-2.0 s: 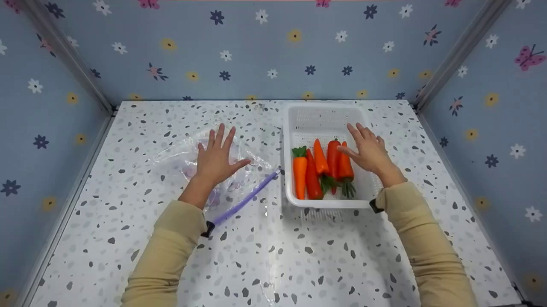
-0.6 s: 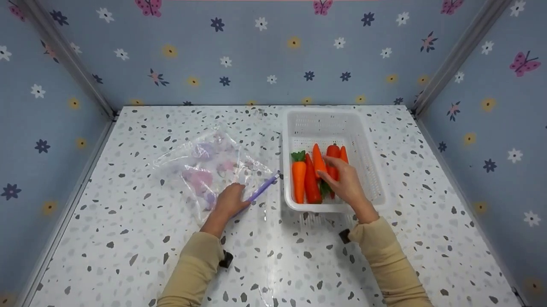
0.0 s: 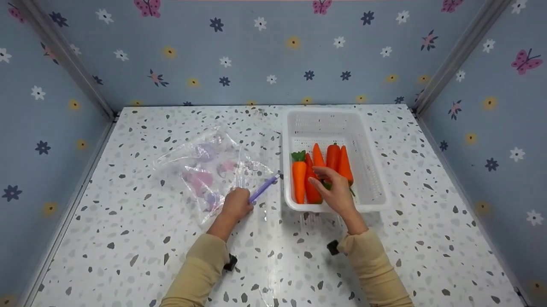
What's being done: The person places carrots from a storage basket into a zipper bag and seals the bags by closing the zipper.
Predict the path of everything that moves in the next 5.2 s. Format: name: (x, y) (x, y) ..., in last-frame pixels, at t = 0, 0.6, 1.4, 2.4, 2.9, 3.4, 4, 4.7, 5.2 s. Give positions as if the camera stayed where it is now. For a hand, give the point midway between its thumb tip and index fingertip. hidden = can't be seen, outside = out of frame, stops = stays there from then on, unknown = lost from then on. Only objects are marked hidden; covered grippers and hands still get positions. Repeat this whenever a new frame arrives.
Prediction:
clear zipper bag with purple seal: (214, 173) (217, 175) (223, 178) (241, 183) (249, 181) stops
left hand: (242, 200) (241, 193) (241, 181) (260, 167) (249, 157) stops
right hand: (304, 171) (297, 173) (286, 175) (274, 180) (283, 180) (285, 177) (304, 169) (311, 177) (309, 183)

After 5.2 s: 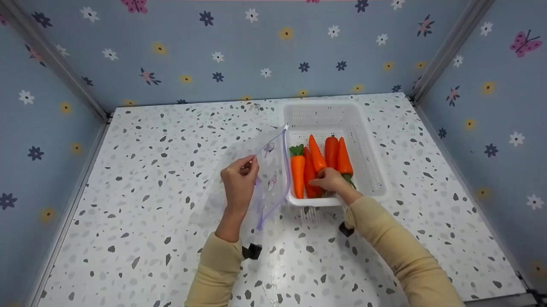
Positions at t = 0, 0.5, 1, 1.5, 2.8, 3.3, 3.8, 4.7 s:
long red-orange carrot with short stem: (310, 176) (308, 177) (308, 174) (311, 167) hidden hidden (248, 178) (223, 195)
right hand: (308, 178) (306, 184) (306, 180) (313, 169) (303, 197) (292, 181) (285, 162) (302, 133)

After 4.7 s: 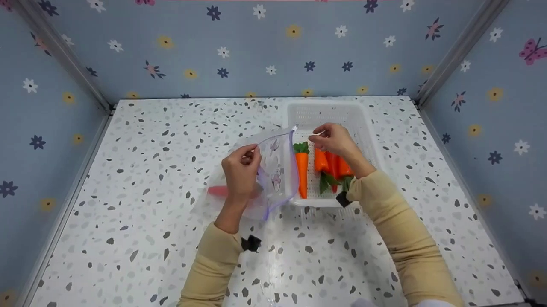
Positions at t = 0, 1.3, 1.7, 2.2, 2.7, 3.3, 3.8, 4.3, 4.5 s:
long red-orange carrot with short stem: (333, 165) (333, 165) (326, 161) (322, 164) (322, 166) (324, 161) (320, 155) (314, 163) (309, 170)
right hand: (305, 133) (323, 136) (325, 140) (318, 148) (316, 153) (320, 147) (320, 139) (316, 142) (313, 148)

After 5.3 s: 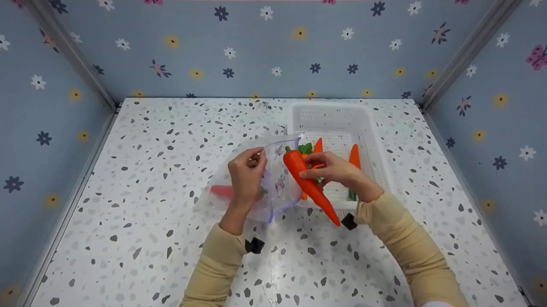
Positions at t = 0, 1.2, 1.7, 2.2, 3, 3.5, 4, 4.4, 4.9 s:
long red-orange carrot with short stem: (309, 182) (275, 188) (263, 187) stops
orange carrot with thin green stalks: (355, 159) (355, 159) (355, 159) (355, 159) (355, 159) (355, 159) (353, 168) (349, 168) (348, 168)
right hand: (293, 166) (266, 164) (275, 160) (295, 144) (333, 131) (345, 142) (346, 148) (341, 156) (339, 165)

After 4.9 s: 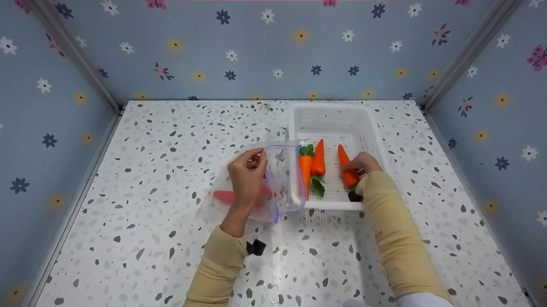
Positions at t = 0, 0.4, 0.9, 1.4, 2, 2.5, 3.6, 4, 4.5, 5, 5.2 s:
orange carrot with thin green stalks: (347, 167) (348, 161) (344, 150) (334, 151) (315, 160) (297, 172) (268, 197) stops
right hand: (340, 166) (340, 159) (337, 144) (323, 144) (306, 160) (292, 175) (267, 183) (258, 178) (265, 177) (276, 157) (282, 147)

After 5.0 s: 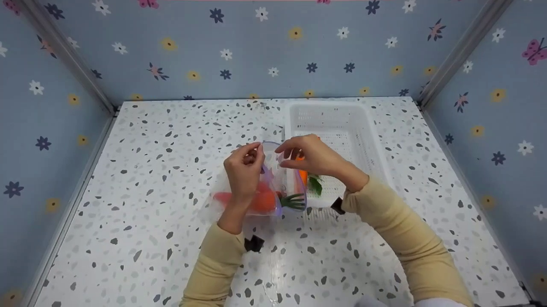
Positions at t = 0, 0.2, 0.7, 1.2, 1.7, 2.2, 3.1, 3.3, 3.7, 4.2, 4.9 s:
orange carrot with broad green leaves: (315, 157) (315, 157) (315, 157) (315, 157) (315, 157) (319, 157) (317, 159) (317, 158) (318, 146) (318, 149) (307, 168)
right hand: (272, 156) (278, 146) (293, 124) (305, 128) (312, 138) (313, 148) (310, 158) (311, 157) (311, 144) (313, 142) (307, 166)

